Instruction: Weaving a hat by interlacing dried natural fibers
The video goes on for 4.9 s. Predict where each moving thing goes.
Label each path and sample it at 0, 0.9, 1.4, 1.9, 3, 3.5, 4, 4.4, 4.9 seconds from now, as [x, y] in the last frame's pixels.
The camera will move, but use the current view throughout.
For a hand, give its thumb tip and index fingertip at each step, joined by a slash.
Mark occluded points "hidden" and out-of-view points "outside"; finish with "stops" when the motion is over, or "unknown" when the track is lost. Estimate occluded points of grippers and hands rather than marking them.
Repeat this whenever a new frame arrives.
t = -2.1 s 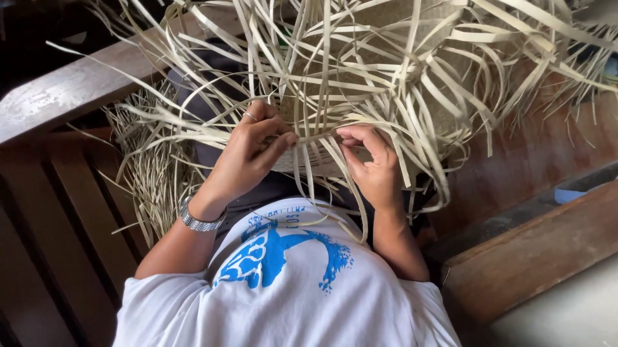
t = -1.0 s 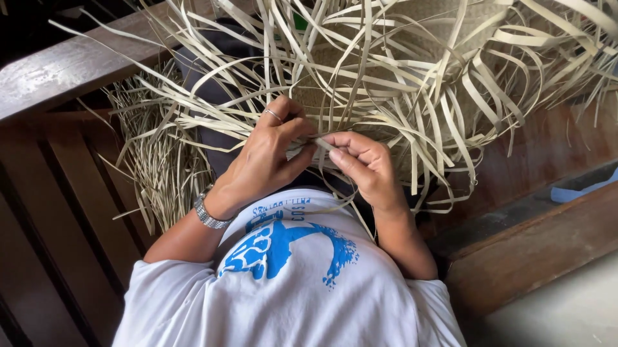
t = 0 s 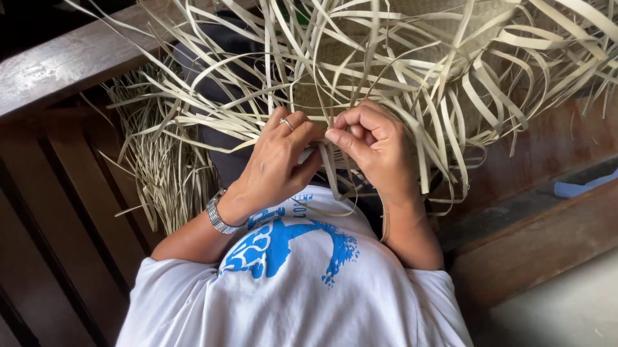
partly woven straw hat: [359, 96] [354, 95] [345, 94] [346, 92] [340, 97] stops
left hand: [321, 151]/[322, 145] [314, 143]/[315, 137] [310, 130]/[315, 130] [309, 140]/[295, 121] [309, 132]/[331, 100] [313, 146]/[307, 129] [304, 137]/[308, 118] [301, 149]/[319, 116] [307, 139]/[311, 121]
right hand: [327, 129]/[333, 128] [331, 111]/[326, 107] [321, 115]/[315, 107] [321, 105]/[323, 98] [319, 127]/[326, 126] [342, 123]/[344, 121] [342, 128]/[340, 117] [329, 146]/[335, 122] [331, 146]/[334, 123]

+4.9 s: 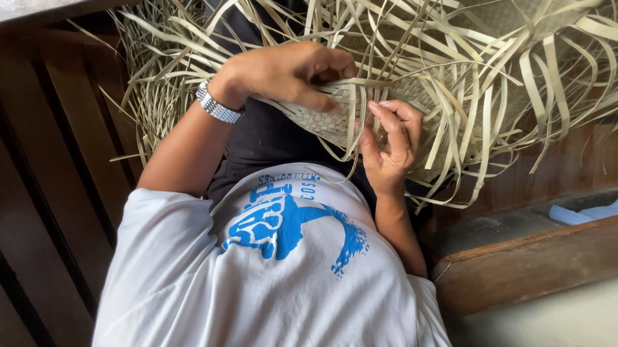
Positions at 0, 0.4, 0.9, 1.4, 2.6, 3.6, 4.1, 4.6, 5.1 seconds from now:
partly woven straw hat: [381, 77] [380, 78] [380, 73] [380, 73] [392, 69] [374, 66] [373, 66] stops
left hand: [339, 117]/[346, 98] [336, 99]/[347, 80] [331, 95]/[340, 74] [334, 90]/[346, 69] [362, 91]/[329, 90] [356, 64]/[322, 79] [353, 63]/[329, 82] [361, 66]/[314, 69] [360, 67]/[314, 71]
right hand: [365, 128]/[371, 104] [370, 121]/[377, 107] [370, 116]/[378, 105] [372, 114]/[379, 106] [378, 73]/[370, 72] [347, 80]/[367, 60] [350, 76]/[355, 66] [363, 96]/[361, 78] [369, 68]/[369, 60]

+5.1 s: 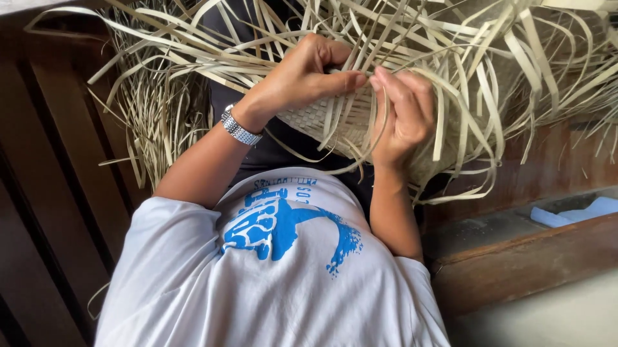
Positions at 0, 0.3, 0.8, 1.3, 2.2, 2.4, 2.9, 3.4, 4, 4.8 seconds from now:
partly woven straw hat: [377, 77] [365, 82] [361, 86] [362, 89] [360, 85] [356, 86] [357, 88] [359, 91] [364, 88] [365, 90]
left hand: [369, 79]/[324, 81] [363, 74]/[324, 85] [339, 74]/[320, 89] [340, 80]/[326, 92] [335, 79]/[316, 88] [327, 83]/[319, 90] [334, 99]/[314, 86] [335, 86]/[330, 87] [327, 100]/[326, 87] [335, 100]/[349, 70]
right hand: [376, 79]/[378, 72] [363, 114]/[348, 108] [317, 113]/[336, 89] [341, 102]/[343, 96] [340, 91]/[334, 73] [335, 85]/[331, 73] [339, 64]/[331, 63] [312, 123]/[341, 92] [320, 118]/[339, 85] [310, 120]/[357, 67]

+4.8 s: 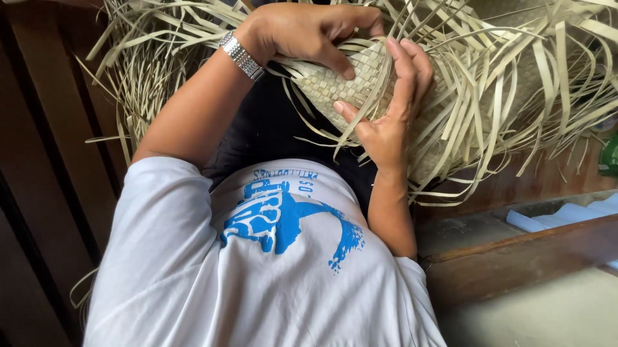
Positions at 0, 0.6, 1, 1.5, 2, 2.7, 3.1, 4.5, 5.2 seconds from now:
partly woven straw hat: [391, 69] [434, 65] [432, 69] [426, 65] [425, 71] [431, 79] [421, 72] [415, 70] [424, 75]
left hand: [356, 79]/[374, 48] [393, 58]/[365, 64] [379, 77]/[387, 79] [371, 97]/[369, 95] [375, 91]/[369, 95] [379, 85]/[364, 95] [383, 91]/[367, 104] [369, 104]/[354, 112] [382, 95]/[374, 109]
right hand: [331, 97]/[389, 43] [368, 118]/[381, 97] [367, 117]/[381, 108] [395, 113]/[382, 95] [406, 98]/[412, 93] [401, 113]/[410, 92] [384, 96]/[386, 93] [376, 79]/[382, 85] [389, 102]/[384, 95]

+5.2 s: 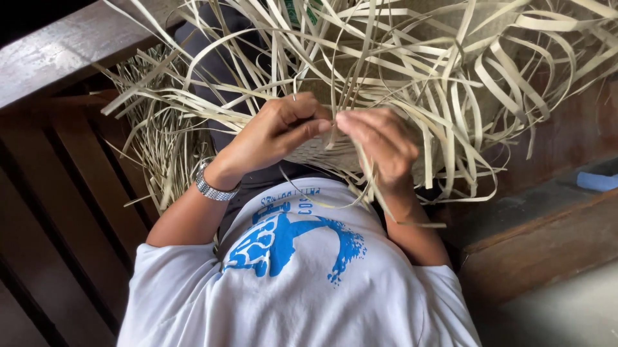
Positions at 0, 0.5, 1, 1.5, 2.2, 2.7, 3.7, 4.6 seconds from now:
partly woven straw hat: [365, 94] [368, 92] [367, 95] [374, 94] [381, 94] [387, 96] [386, 96] [397, 99]
left hand: [328, 125]/[327, 137] [331, 125]/[323, 139] [331, 131]/[318, 142] [337, 125]/[329, 134] [340, 128]/[340, 129] [344, 121]/[336, 132] [338, 128]/[334, 135] [348, 130]/[343, 129]
right hand: [338, 128]/[332, 123] [338, 109]/[336, 99] [331, 103]/[335, 108] [342, 152]/[336, 147] [351, 116]/[359, 105] [339, 147]/[340, 145] [354, 117]/[360, 109] [384, 131]/[375, 123]

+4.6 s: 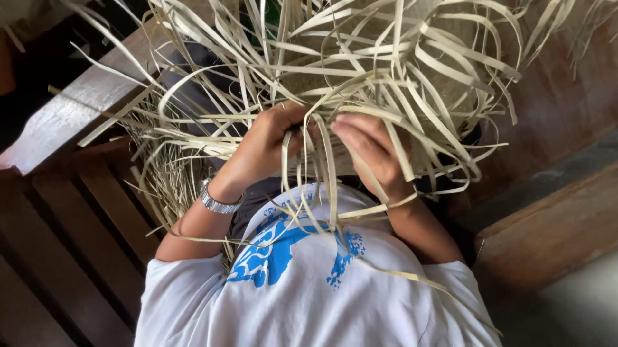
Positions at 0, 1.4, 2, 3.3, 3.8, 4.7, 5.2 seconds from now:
partly woven straw hat: [352, 96] [340, 96] [341, 100] [336, 103] [326, 102] [345, 100] [328, 104]
left hand: [316, 134]/[314, 133] [324, 124]/[307, 134] [319, 130]/[311, 129] [322, 90]/[327, 103] [233, 166]/[230, 172] [316, 118]/[314, 112] [276, 130]/[275, 126]
right hand: [339, 131]/[329, 124] [303, 146]/[287, 153] [324, 120]/[326, 114] [323, 115]/[318, 89] [313, 149]/[309, 130] [337, 120]/[331, 121] [312, 122]/[309, 126]

